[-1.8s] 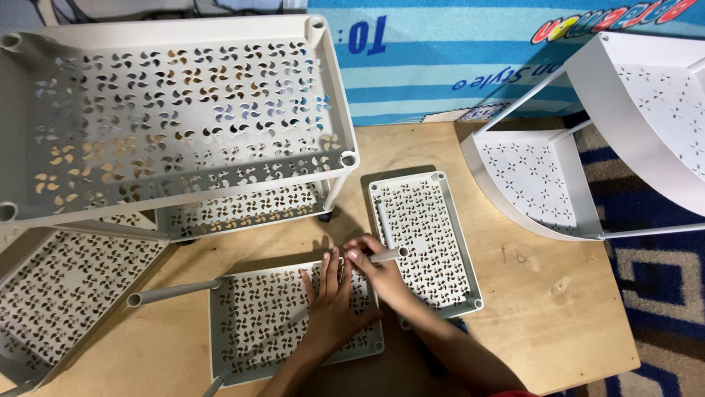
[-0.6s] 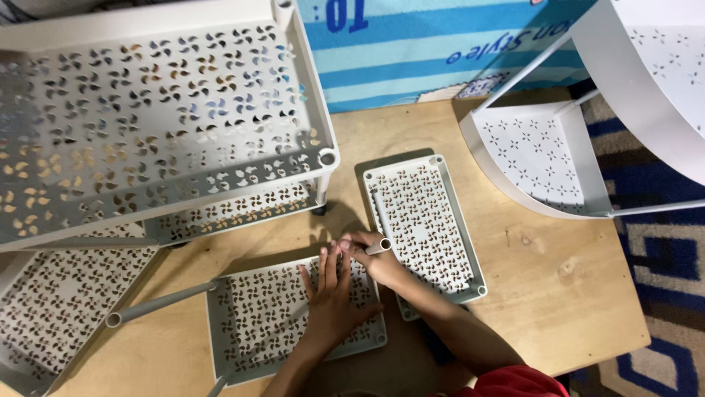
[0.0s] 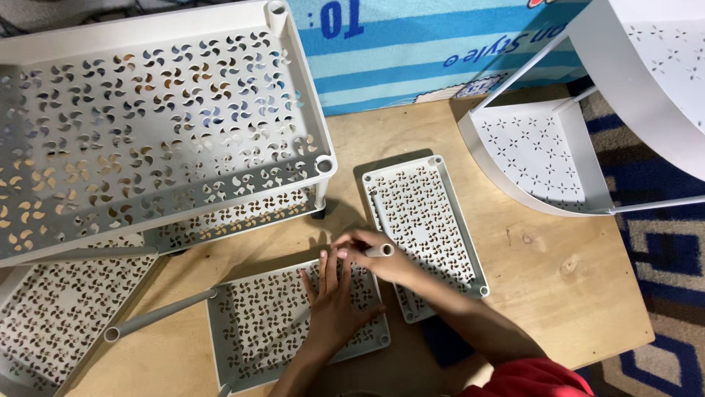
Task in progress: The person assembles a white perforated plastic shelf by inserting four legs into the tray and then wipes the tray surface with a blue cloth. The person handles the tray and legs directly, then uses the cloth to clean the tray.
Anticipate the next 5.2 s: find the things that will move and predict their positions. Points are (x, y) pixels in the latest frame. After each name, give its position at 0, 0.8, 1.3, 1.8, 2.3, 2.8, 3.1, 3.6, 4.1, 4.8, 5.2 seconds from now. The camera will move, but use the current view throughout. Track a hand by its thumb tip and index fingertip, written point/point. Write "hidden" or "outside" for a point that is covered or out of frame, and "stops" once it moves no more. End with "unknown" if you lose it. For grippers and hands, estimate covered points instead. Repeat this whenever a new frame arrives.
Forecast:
white plastic tube leg: (373, 251) (367, 243) (421, 223) (397, 250) (393, 245) (394, 243) (393, 243) (388, 240) stops
white plastic tube leg: (225, 390) (225, 390) (225, 390) (225, 390) (225, 390) (225, 390) (225, 390) (225, 390) (225, 390) outside outside
left hand: (384, 313)/(344, 255) (383, 315)/(345, 257) (411, 311)/(410, 309) (404, 317)/(407, 312) (410, 311)/(397, 284) (397, 308)/(398, 285) (393, 315)/(404, 291) (354, 381)/(371, 361) outside (230, 297)/(214, 276) (214, 304)/(211, 278)
right hand: (341, 255)/(337, 253) (351, 261)/(341, 255) (418, 259)/(412, 250) (400, 280)/(409, 264) (404, 273)/(407, 256) (404, 269)/(406, 254) (403, 267)/(409, 250) (356, 324)/(351, 307) outside/(235, 378) outside outside

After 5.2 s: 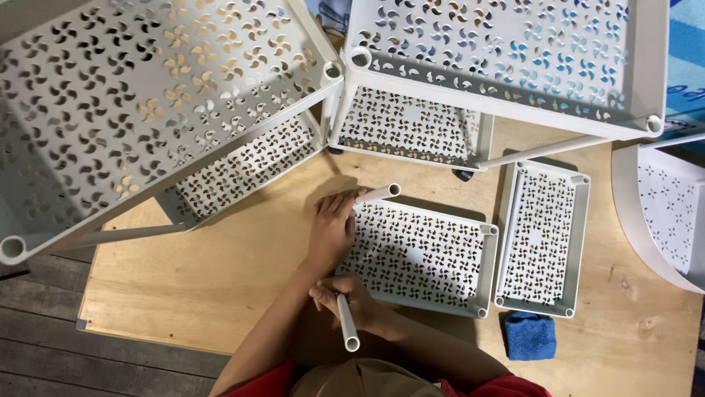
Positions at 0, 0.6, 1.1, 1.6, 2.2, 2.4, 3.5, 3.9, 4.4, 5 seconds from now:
white plastic tube leg: (346, 320) (347, 321) (349, 330) (335, 334) (347, 333) (332, 335) (318, 311) (360, 303) (380, 315) (512, 277)
left hand: (351, 213)/(362, 189) (349, 219)/(362, 192) (350, 219)/(362, 195) (351, 219)/(363, 196) (350, 219)/(364, 196) (351, 218)/(364, 196) (347, 219)/(361, 196) (344, 217)/(353, 192) (351, 215)/(353, 194) (407, 279)/(424, 270)
right hand: (311, 289)/(322, 306) (316, 309)/(324, 322) (316, 292)/(317, 304) (311, 318)/(319, 325) (312, 299)/(316, 307) (309, 307)/(317, 316) (313, 325)/(312, 327) (326, 310)/(329, 318) (352, 316)/(352, 325) (498, 313)/(485, 301)

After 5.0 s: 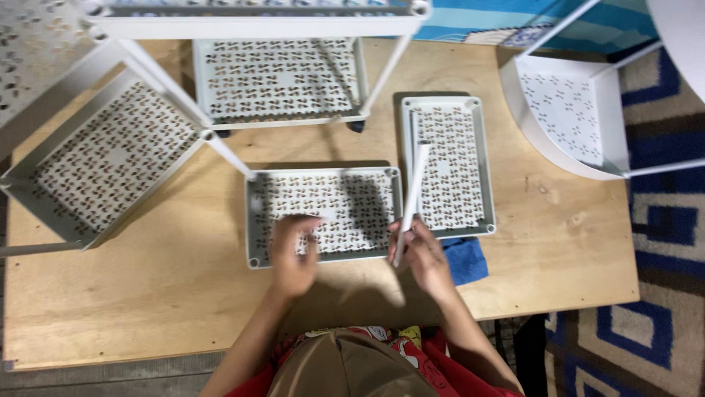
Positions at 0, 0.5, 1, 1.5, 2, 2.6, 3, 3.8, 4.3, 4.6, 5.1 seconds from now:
white plastic tube leg: (411, 204) (452, 191) (430, 176) (417, 171) (420, 164) (419, 171) stops
white plastic tube leg: (228, 156) (228, 156) (228, 156) (228, 156) (228, 156) (228, 156) (228, 156) (224, 160) (244, 174) stops
left hand: (311, 234)/(318, 219) (413, 223)/(423, 207) (423, 201)/(425, 177) (420, 204)/(420, 172) (411, 204)/(416, 173) (278, 222)/(278, 202) (240, 209)/(226, 178) (245, 212)/(234, 185) (252, 214)/(239, 195) (254, 221)/(238, 195) (254, 218)/(229, 197)
right hand: (405, 240)/(392, 233) (452, 216)/(454, 213) (434, 195)/(440, 182) (427, 189)/(430, 169) (425, 185)/(432, 158) (353, 214)/(346, 199) (289, 216)/(280, 203) (221, 189)/(223, 176) (222, 175)/(238, 196) (222, 191)/(243, 201) (226, 186)/(230, 189)

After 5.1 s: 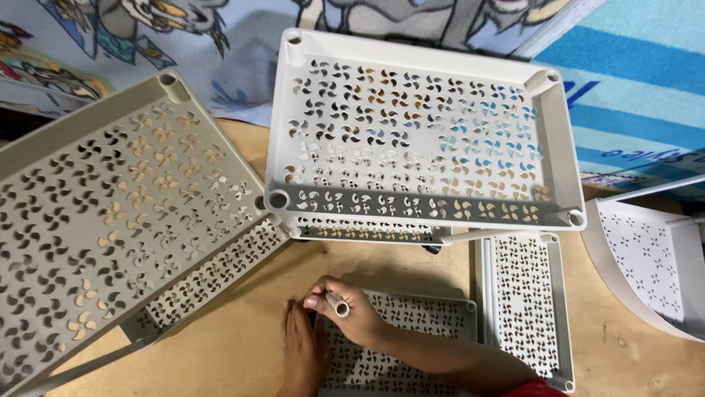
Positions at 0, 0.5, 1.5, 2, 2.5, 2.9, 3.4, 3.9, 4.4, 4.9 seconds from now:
white plastic tube leg: (336, 303) (328, 302) (351, 314) (336, 326) (380, 349) (425, 391) (535, 396) (542, 314) (504, 296) (501, 302)
left hand: (317, 326)/(299, 303) (315, 331)/(302, 304) (319, 330)/(307, 307) (323, 330)/(318, 306) (327, 328)/(314, 301) (317, 327)/(305, 302) (433, 379)/(439, 362) (508, 366)/(510, 330) (499, 348)/(493, 314) (509, 362)/(514, 338)
right hand: (309, 304)/(311, 305) (300, 314)/(304, 321) (309, 305)/(311, 314) (303, 315)/(296, 316) (327, 331)/(326, 339) (375, 358)/(369, 360) outside/(500, 394) (536, 351)/(536, 339) (509, 321)/(513, 315) (538, 346)/(536, 334)

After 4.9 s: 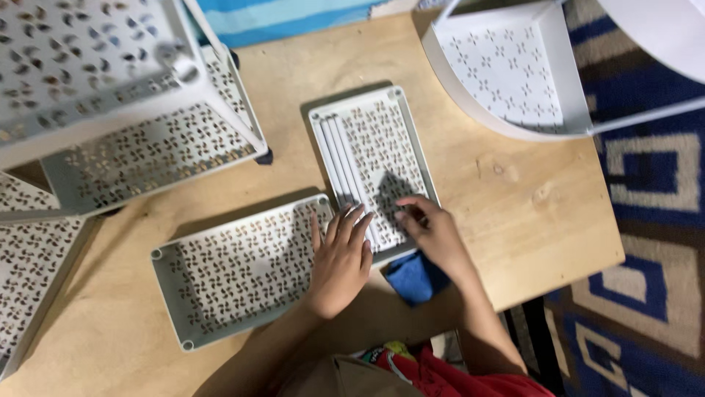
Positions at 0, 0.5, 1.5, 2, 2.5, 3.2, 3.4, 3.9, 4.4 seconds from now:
blue cloth: (415, 278) (422, 279) (427, 296) (373, 323) (261, 281) (192, 265) (200, 276) (194, 267) (192, 260)
left hand: (367, 243)/(367, 218) (407, 295)/(394, 265) (412, 296)/(418, 279) (345, 321)/(346, 301) (180, 308)/(162, 284) (164, 277)/(151, 252) (164, 276)/(150, 252) (162, 276)/(152, 252) (163, 279)/(144, 253)
right hand: (399, 215)/(397, 203) (437, 275)/(448, 251) (437, 297)/(434, 273) (370, 324)/(362, 287) (279, 291)/(255, 268) (200, 286)/(174, 261) (218, 294)/(185, 271) (201, 286)/(177, 266) (213, 274)/(173, 266)

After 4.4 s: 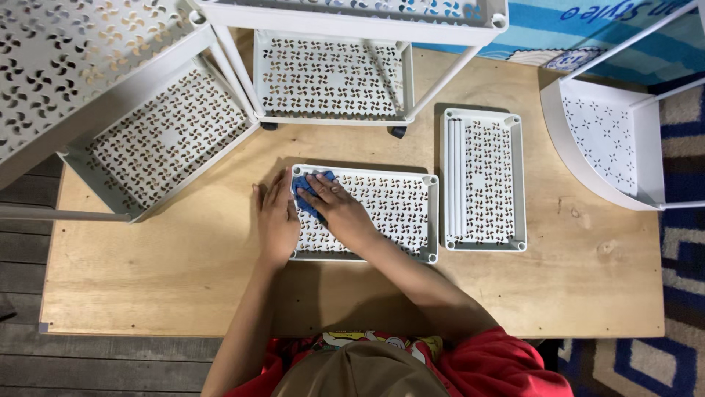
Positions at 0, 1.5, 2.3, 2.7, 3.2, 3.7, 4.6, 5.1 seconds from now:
blue cloth: (312, 191) (326, 191) (410, 214) (410, 208) (406, 205) (385, 203) (357, 236) (332, 229)
right hand: (323, 210)/(300, 189) (344, 208)/(318, 189) (417, 235)/(406, 204) (415, 231)/(409, 199) (409, 227)/(399, 195) (397, 225)/(379, 195) (367, 254)/(347, 227) (348, 244)/(326, 219)

